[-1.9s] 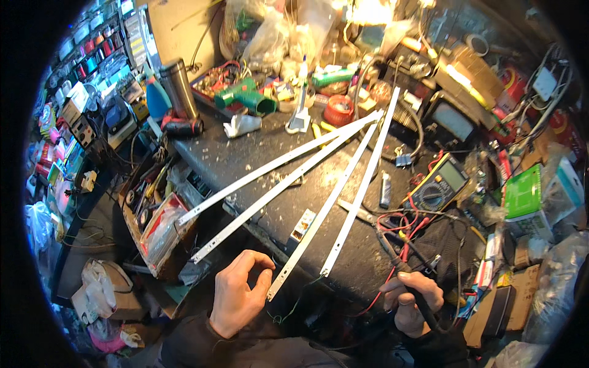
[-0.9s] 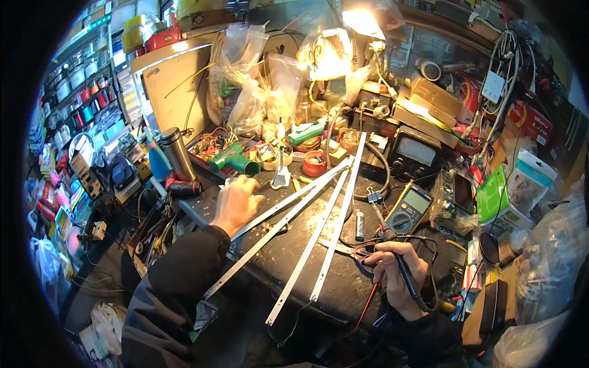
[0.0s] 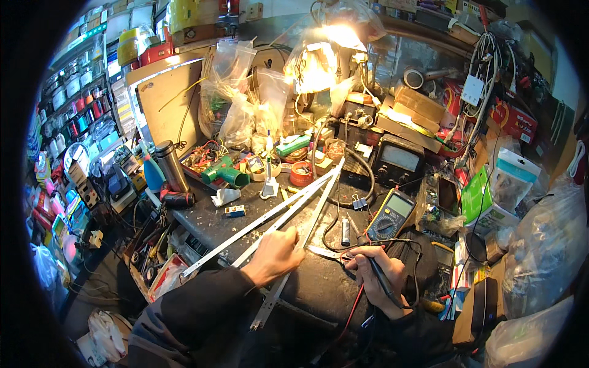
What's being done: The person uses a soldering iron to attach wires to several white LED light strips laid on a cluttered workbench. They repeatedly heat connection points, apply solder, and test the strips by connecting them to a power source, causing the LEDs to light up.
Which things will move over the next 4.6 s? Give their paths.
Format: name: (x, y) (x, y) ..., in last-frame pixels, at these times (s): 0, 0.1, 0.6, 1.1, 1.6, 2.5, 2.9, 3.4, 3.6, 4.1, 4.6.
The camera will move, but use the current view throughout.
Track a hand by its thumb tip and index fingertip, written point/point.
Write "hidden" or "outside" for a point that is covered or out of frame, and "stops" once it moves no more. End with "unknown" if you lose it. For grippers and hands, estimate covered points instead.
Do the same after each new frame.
soldering iron with black handle: (374, 265) (373, 265) (375, 264) (376, 265) (372, 263) (373, 265) (370, 265) (382, 259) (395, 245) (389, 246) (406, 244)
white LED strip: (262, 219) (262, 219) (259, 220) (259, 229) (256, 234) (296, 255) (301, 249) (232, 191) (221, 185) (211, 275) (304, 235)
white LED strip: (276, 226) (276, 226) (276, 226) (266, 237) (273, 250) (301, 253) (300, 245) (246, 191) (228, 186) (243, 263) (310, 235)
white LED strip: (300, 241) (298, 241) (285, 254) (285, 254) (285, 254) (304, 255) (303, 247) (249, 195) (227, 190) (248, 262) (314, 235)
white LED strip: (305, 242) (303, 242) (295, 254) (295, 254) (295, 254) (308, 256) (305, 248) (252, 196) (228, 194) (253, 261) (317, 235)
left hand: (301, 247)/(290, 244) (297, 252)/(287, 248) (228, 249)/(223, 233) (232, 263)/(219, 253) (236, 268)/(235, 260) (292, 311)/(290, 304) (287, 292)/(284, 291) (199, 307)/(194, 301) (128, 243)/(117, 253) (167, 183)/(166, 175) (298, 169)/(306, 165)
right hand: (358, 256)/(356, 254) (357, 256)/(356, 253) (359, 254)/(356, 252) (359, 254)/(355, 253) (356, 255)/(353, 253) (356, 256)/(353, 253) (356, 255)/(351, 252) (371, 248)/(364, 246) (390, 235)/(378, 235) (381, 239)/(371, 236) (401, 238)/(390, 239)

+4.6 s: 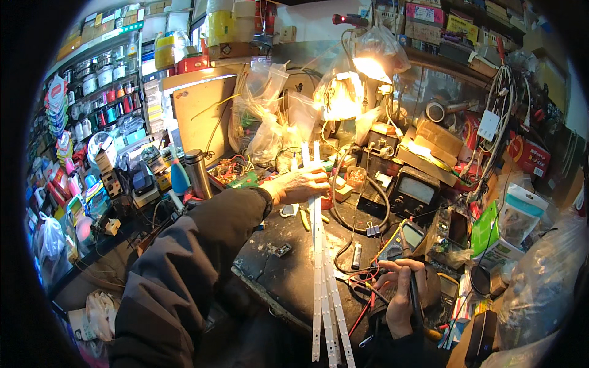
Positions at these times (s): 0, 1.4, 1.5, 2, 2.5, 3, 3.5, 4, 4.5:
soldering iron with black handle: (410, 271) (372, 284) (371, 284) (358, 285) (355, 286) (369, 285) (391, 281) (397, 281) (400, 274)
white LED strip: (318, 253) (321, 250) (320, 251) (313, 249) (318, 242) (320, 242) (324, 229) (346, 244) (346, 243)
white LED strip: (323, 256) (322, 252) (322, 252) (322, 252) (322, 252) (322, 242) (322, 229) (345, 244) (345, 243)
white LED strip: (327, 256) (323, 252) (323, 252) (323, 252) (323, 252) (323, 242) (325, 228) (348, 245) (347, 244)
white LED strip: (329, 256) (325, 252) (325, 252) (325, 252) (325, 252) (325, 242) (328, 228) (349, 244) (347, 244)
left hand: (319, 193)/(327, 189) (324, 299)/(318, 304) (320, 298)/(318, 302) (313, 302)/(312, 295) (327, 282)/(320, 274) (332, 269)/(331, 262) (326, 293)/(324, 284) (339, 282)/(343, 274) (347, 262)/(349, 259)
right hand: (407, 265)/(397, 265) (357, 280)/(355, 277) (356, 282)/(355, 277) (348, 297)/(345, 283) (347, 298)/(344, 285) (355, 288)/(356, 278) (372, 281)/(377, 276) (376, 280)/(383, 274) (378, 280)/(385, 271)

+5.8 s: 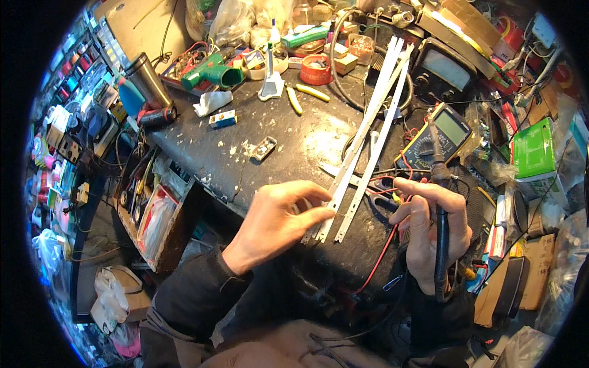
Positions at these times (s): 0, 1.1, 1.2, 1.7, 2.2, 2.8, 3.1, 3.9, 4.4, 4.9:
soldering iron with black handle: (441, 193) (434, 198) (434, 196) (429, 190) (459, 196) (462, 190) (464, 190) (416, 184) (418, 184) (427, 186)
white LED strip: (361, 138) (361, 138) (361, 138) (361, 138) (358, 138) (366, 143) (375, 150) (344, 131) (338, 132) (341, 127)
white LED strip: (358, 138) (358, 138) (358, 138) (358, 138) (361, 140) (374, 145) (374, 148) (337, 124) (334, 123) (315, 151)
white LED strip: (362, 145) (400, 128) (400, 128) (400, 128) (400, 128) (400, 128) (400, 128) (400, 128) (400, 128) (392, 139)
white LED strip: (379, 147) (396, 134) (400, 131) (423, 123) (444, 135) (448, 126) (449, 124) (408, 127) (413, 131) (417, 133)
left hand: (328, 216)/(322, 203) (346, 227)/(346, 212) (354, 229)/(355, 212) (367, 235)/(368, 217) (350, 149)/(344, 140) (367, 135)/(362, 134) (374, 144)/(371, 142) (347, 122)/(344, 118) (342, 124)/(335, 112) (381, 173)/(370, 157)
right hand: (417, 200)/(421, 185) (408, 201)/(414, 187) (401, 200)/(412, 183) (383, 204)/(410, 176) (405, 205)/(441, 185) (408, 202)/(442, 183) (411, 202)/(445, 183) (381, 204)/(397, 172) (381, 202)/(399, 170) (390, 200)/(407, 173)

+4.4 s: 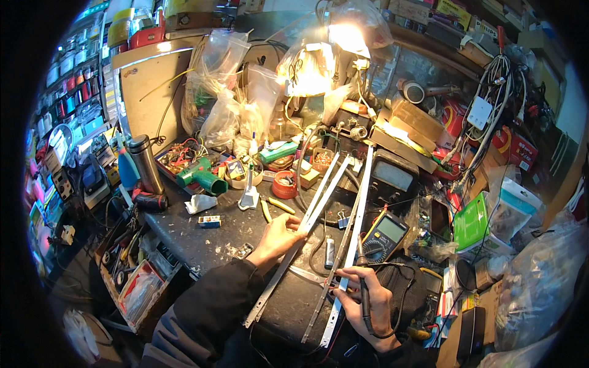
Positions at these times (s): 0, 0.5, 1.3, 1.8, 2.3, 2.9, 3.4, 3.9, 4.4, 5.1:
soldering iron with black handle: (363, 276) (369, 277) (345, 283) (343, 283) (357, 285) (363, 285) (368, 285) (370, 286) (335, 296) (312, 303)
white LED strip: (302, 237) (304, 235) (304, 235) (294, 248) (288, 238) (279, 249) stops
white LED strip: (298, 235) (284, 260) stops
white LED strip: (340, 252) (340, 248) (309, 261) (309, 261) (309, 261) (322, 257) (314, 261) stops
white LED strip: (354, 241) (357, 243) (329, 263) (329, 259) (323, 266) (323, 266) (323, 266) (323, 266) (323, 266) (309, 268)
left hand: (305, 232)/(300, 221) (337, 270)/(327, 258) (261, 259)/(260, 256) (252, 316)/(247, 305) (241, 306)/(234, 296) (293, 323)/(291, 310) (285, 313)/(287, 307) (288, 347)/(282, 336) (279, 339)/(276, 332) (250, 324)/(250, 311)
right hand: (335, 292)/(347, 268) (341, 290)/(352, 269) (333, 290)/(328, 278) (331, 291)/(328, 285) (340, 291)/(339, 287) unknown

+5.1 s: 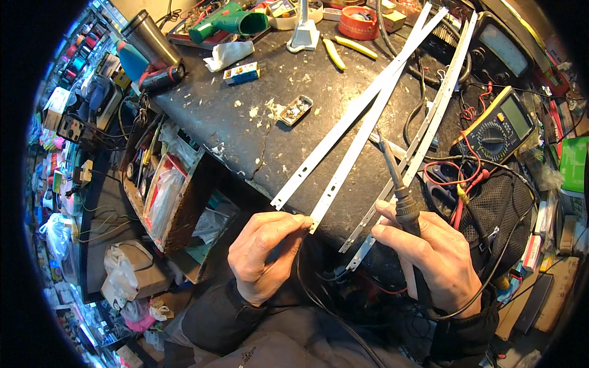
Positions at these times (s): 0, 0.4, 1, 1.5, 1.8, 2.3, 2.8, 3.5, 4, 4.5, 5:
soldering iron with black handle: (408, 212) (409, 210) (412, 208) (415, 206) (415, 206) (414, 205) (411, 198) (448, 271) (431, 277) (419, 286) (417, 284)
left hand: (300, 233)/(301, 217) (286, 231)/(282, 202) (302, 238)/(284, 198) (313, 243)/(294, 199) (311, 243)/(293, 199) (307, 238)/(292, 197) (352, 285)/(348, 273) (356, 258)/(354, 244) (355, 257)/(353, 241) (355, 257)/(354, 245) (355, 257)/(355, 248)
right hand: (396, 255)/(375, 224) (396, 252)/(375, 220) (398, 248)/(381, 217) (400, 244)/(384, 214) (399, 243)/(383, 214) (400, 245)/(383, 211) (403, 240)/(388, 201) (437, 317)/(450, 269) (425, 292)/(446, 279) (416, 296)/(437, 281) (414, 294)/(436, 281)

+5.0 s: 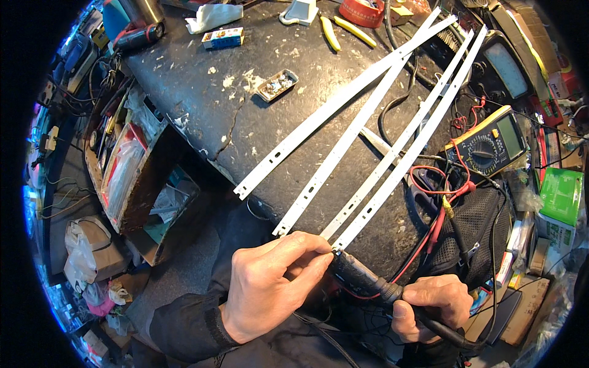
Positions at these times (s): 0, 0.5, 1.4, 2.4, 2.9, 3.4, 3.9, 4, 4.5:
left hand: (325, 259)/(326, 248) (311, 275)/(330, 258) (314, 265)/(327, 251) (308, 272)/(318, 257) (311, 272)/(319, 255) (311, 271)/(319, 255) (308, 270)/(318, 254) (308, 268)/(317, 253) (311, 276)/(322, 260)
right hand: (388, 304)/(413, 292) (384, 304)/(403, 295) (385, 304)/(396, 298) (388, 301)/(410, 294) (383, 305)/(390, 296) (379, 304)/(401, 292) (380, 301)/(402, 292) (380, 301)/(402, 291) (390, 303)/(413, 293)

